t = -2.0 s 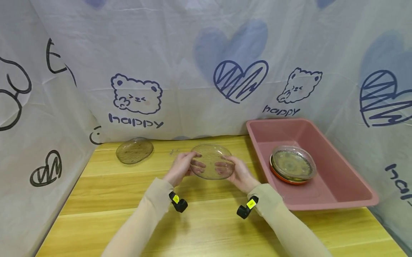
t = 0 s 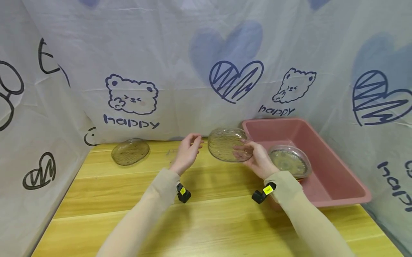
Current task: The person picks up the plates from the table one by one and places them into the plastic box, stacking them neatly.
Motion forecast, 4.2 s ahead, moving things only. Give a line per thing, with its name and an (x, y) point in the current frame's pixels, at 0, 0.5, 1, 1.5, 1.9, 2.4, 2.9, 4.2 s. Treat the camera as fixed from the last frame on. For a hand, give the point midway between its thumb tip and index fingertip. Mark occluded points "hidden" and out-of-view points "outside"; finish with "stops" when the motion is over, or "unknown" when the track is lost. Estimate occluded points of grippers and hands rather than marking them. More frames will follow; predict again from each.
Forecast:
clear smoky plastic plate: (230, 145) (250, 140) (271, 139) (289, 139) (298, 142) (298, 152) (295, 154) (291, 156)
left hand: (200, 136) (215, 133) (233, 136) (252, 147) (262, 158) (264, 168) stops
right hand: (239, 141) (259, 139) (277, 138) (292, 137) (300, 140) (301, 147) (297, 149) (301, 148)

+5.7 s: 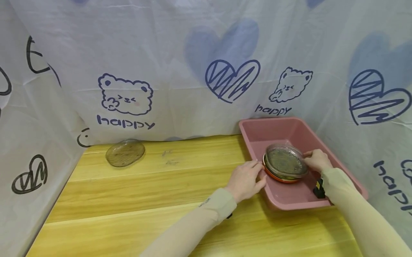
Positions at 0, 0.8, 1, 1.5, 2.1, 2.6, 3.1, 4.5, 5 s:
clear smoky plastic plate: (126, 153) (126, 153) (126, 153) (126, 153) (126, 153) (126, 153) (125, 152) (147, 162) (151, 165)
left hand: (259, 170) (257, 168) (250, 163) (219, 151) (173, 146) (147, 155) (141, 161) (160, 168) (149, 158)
right hand: (296, 155) (295, 143) (288, 137) (261, 129) (221, 137) (201, 154) (195, 165) (192, 169) (190, 168)

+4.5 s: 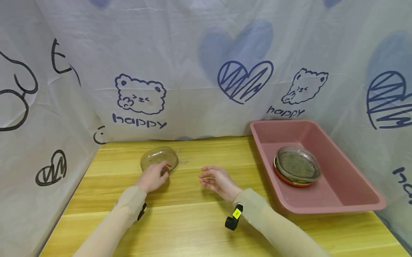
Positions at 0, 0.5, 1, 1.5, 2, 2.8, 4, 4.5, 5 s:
clear smoky plastic plate: (159, 160) (162, 164) (162, 164) (162, 164) (163, 164) (164, 166) (182, 171) (190, 171) (199, 167)
left hand: (171, 167) (161, 156) (147, 161) (150, 164) (151, 167) (151, 165) (171, 163) (178, 161) (186, 157)
right hand: (202, 168) (200, 168) (199, 167) (197, 170) (195, 172) (193, 175) (206, 175) (215, 174) (222, 170)

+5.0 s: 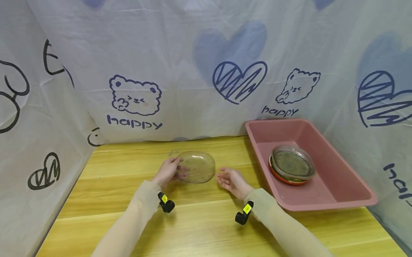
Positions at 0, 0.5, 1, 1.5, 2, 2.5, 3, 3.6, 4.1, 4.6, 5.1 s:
clear smoky plastic plate: (195, 167) (203, 163) (204, 162) (205, 165) (206, 168) (206, 169) (209, 163) (219, 151) (240, 143) (268, 141) (296, 143)
left hand: (182, 158) (188, 154) (189, 154) (190, 156) (190, 159) (188, 157) (186, 152) (190, 141) (206, 135) (228, 138) (250, 151)
right hand: (219, 170) (220, 166) (221, 160) (216, 160) (215, 165) (215, 165) (218, 160) (230, 149) (250, 143) (275, 140) (300, 141)

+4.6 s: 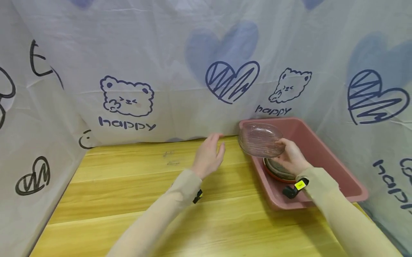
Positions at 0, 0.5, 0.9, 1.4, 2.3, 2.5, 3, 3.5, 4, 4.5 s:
clear smoky plastic plate: (261, 140) (289, 142) (293, 143) (293, 147) (289, 154) (288, 155) (288, 156) stops
left hand: (222, 138) (244, 150) (260, 165) (261, 172) stops
right hand: (269, 140) (293, 140) (298, 141) (298, 143) (293, 147) (292, 149) (297, 151) (300, 149) (298, 151) (296, 153)

